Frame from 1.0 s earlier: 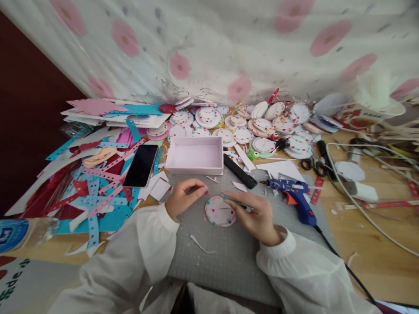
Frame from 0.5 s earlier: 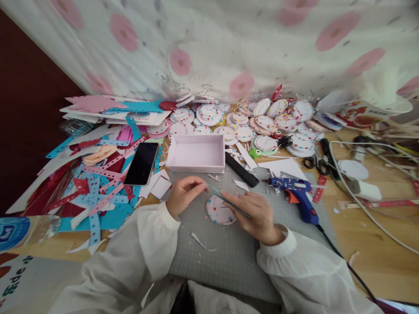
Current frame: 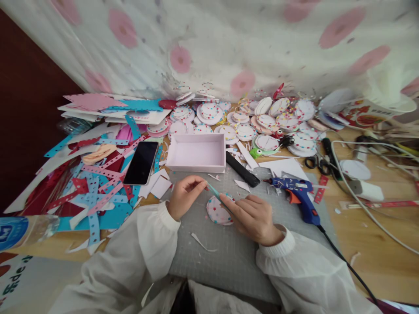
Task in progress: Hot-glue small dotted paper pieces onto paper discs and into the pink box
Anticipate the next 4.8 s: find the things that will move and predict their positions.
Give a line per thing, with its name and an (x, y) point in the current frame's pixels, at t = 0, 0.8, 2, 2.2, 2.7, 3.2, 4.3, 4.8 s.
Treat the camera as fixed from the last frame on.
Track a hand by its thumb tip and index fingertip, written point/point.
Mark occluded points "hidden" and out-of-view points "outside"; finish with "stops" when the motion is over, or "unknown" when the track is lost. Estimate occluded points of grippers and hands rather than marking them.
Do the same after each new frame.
teal tweezers: (217, 193) (246, 191) (245, 193) (244, 193) (253, 188) (253, 189) (190, 195) (189, 202)
left hand: (205, 181)/(205, 185) (209, 184)/(208, 186) (209, 185)/(210, 186) (208, 183)/(207, 187) (205, 187)/(202, 178) (216, 234)/(228, 197) (197, 176)/(195, 191) (202, 184)/(196, 198)
right hand: (230, 207)/(220, 195) (238, 191)/(234, 190) (236, 192)/(233, 193) (235, 192)/(233, 194) (245, 187)/(244, 190) (244, 188)/(242, 189) (218, 209)/(225, 182) (290, 206)/(306, 201)

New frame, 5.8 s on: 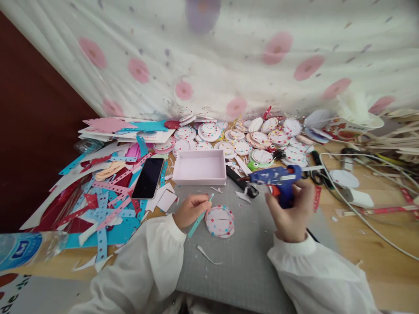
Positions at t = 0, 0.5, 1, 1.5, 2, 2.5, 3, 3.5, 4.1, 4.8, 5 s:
teal tweezers: (199, 219) (200, 221) (199, 222) (199, 223) (202, 223) (202, 218) (203, 223) (256, 197) (253, 199) stops
blue hot glue gun: (280, 180) (253, 188) (252, 189) (250, 191) (305, 192) (298, 196) stops
left hand: (211, 203)/(204, 215) (212, 205)/(205, 217) (212, 206)/(205, 217) (212, 206)/(205, 217) (211, 203)/(209, 218) (209, 197)/(208, 211) (207, 195)/(201, 208) (221, 218)/(219, 216) (221, 213)/(217, 215) stops
right hand: (267, 193)/(285, 186) (252, 198)/(264, 194) (251, 200)/(261, 195) (250, 200)/(259, 196) (291, 202)/(314, 199) (239, 212)/(232, 210) (206, 212)/(202, 214) (246, 199)/(249, 200) (243, 202)/(247, 205) stops

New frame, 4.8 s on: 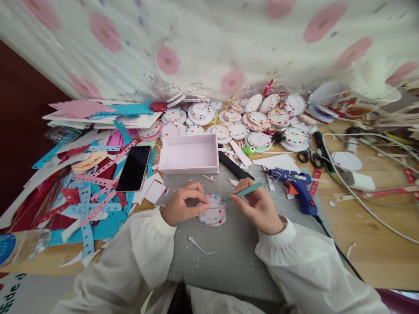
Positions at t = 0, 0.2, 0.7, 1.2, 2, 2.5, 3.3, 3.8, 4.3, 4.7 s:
teal tweezers: (244, 191) (246, 190) (245, 189) (244, 189) (247, 188) (249, 187) (266, 186) (234, 214) (233, 214) (249, 211)
left hand: (210, 206)/(208, 208) (210, 206)/(207, 207) (210, 206)/(208, 208) (210, 206)/(207, 208) (210, 205)/(207, 208) (210, 206)/(207, 208) (212, 216)/(210, 198) (213, 218)/(215, 202) (208, 207)/(216, 202) (207, 207)/(214, 200)
right hand: (233, 195)/(237, 197) (234, 193)/(238, 197) (233, 193)/(238, 196) (234, 193)/(239, 194) (235, 192)/(240, 193) (237, 191)/(242, 190) (257, 190)/(259, 191) (220, 210)/(225, 215) (221, 209)/(227, 216) (233, 201)/(235, 215)

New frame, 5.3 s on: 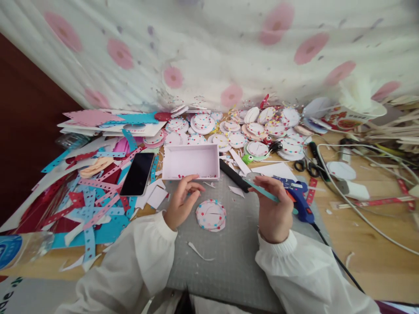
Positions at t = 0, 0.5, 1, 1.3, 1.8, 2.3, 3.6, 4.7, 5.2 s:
teal tweezers: (262, 191) (252, 195) (242, 190) (248, 193) (257, 202) (252, 197) (212, 182) (231, 191) (227, 195)
pink box: (191, 162) (191, 169) (192, 169) (192, 169) (192, 169) (192, 171) (192, 172) (191, 161) (190, 162)
left hand: (198, 191)/(199, 177) (201, 194)/(198, 189) (201, 194)/(199, 189) (202, 197)/(199, 189) (202, 198)/(199, 189) (200, 196)/(198, 190) (196, 198)/(200, 192) (198, 192)/(192, 170) (201, 198)/(205, 198)
right hand: (283, 187)/(262, 180) (255, 190)/(243, 186) (253, 193)/(243, 185) (260, 186)/(246, 184) (245, 194)/(245, 190) (241, 193)/(244, 191) (204, 179)/(208, 183) (228, 192)/(250, 195) (223, 196)/(244, 197)

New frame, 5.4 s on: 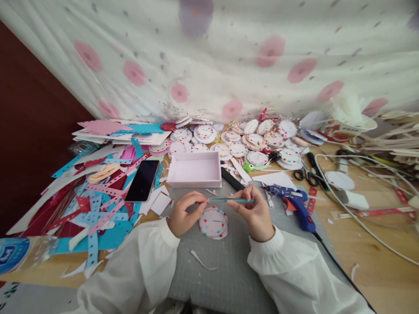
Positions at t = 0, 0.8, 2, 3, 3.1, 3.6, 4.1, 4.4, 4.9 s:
teal tweezers: (232, 201) (236, 198) (189, 212) (186, 217) (186, 220) (189, 222) (186, 220) (184, 224) (189, 224)
blue hot glue gun: (293, 200) (293, 200) (290, 196) (298, 198) (296, 198) (260, 200) (258, 204) (262, 201) (251, 192)
left hand: (205, 203)/(208, 205) (206, 203)/(209, 207) (196, 189)/(195, 202) (193, 198)/(191, 211) (194, 198)/(192, 211) (199, 201)/(196, 214) (199, 199)/(194, 213) (200, 204)/(195, 218) (206, 207)/(198, 216)
right hand: (228, 200)/(248, 201) (231, 197)/(251, 201) (293, 197)/(310, 198) (284, 204)/(307, 202) (282, 204)/(308, 201) (253, 207)/(267, 200) (253, 212)/(266, 211) (254, 210)/(269, 213) (241, 195)/(251, 192)

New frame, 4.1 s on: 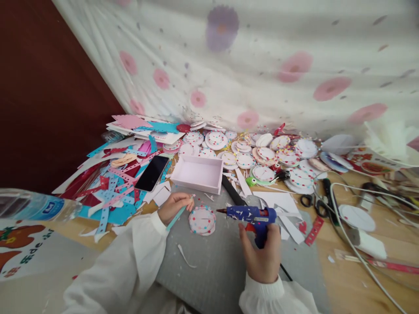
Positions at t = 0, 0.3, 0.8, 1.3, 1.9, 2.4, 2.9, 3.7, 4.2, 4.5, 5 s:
blue hot glue gun: (254, 218) (255, 217) (241, 203) (241, 201) (250, 207) (245, 204) (240, 202) (241, 204) (240, 203) stops
left hand: (193, 200)/(186, 211) (194, 204)/(187, 215) (199, 208)/(190, 214) (197, 209)/(188, 213) (197, 211)/(189, 214) (198, 210)/(190, 217) (202, 208)/(190, 215) stops
right hand: (242, 224)/(255, 227) (243, 223)/(258, 230) (234, 205)/(244, 205) (235, 205)/(246, 203) (241, 212)/(254, 211) (238, 208)/(249, 209) (235, 207)/(245, 206) (237, 208)/(249, 203) (239, 210)/(246, 204) stops

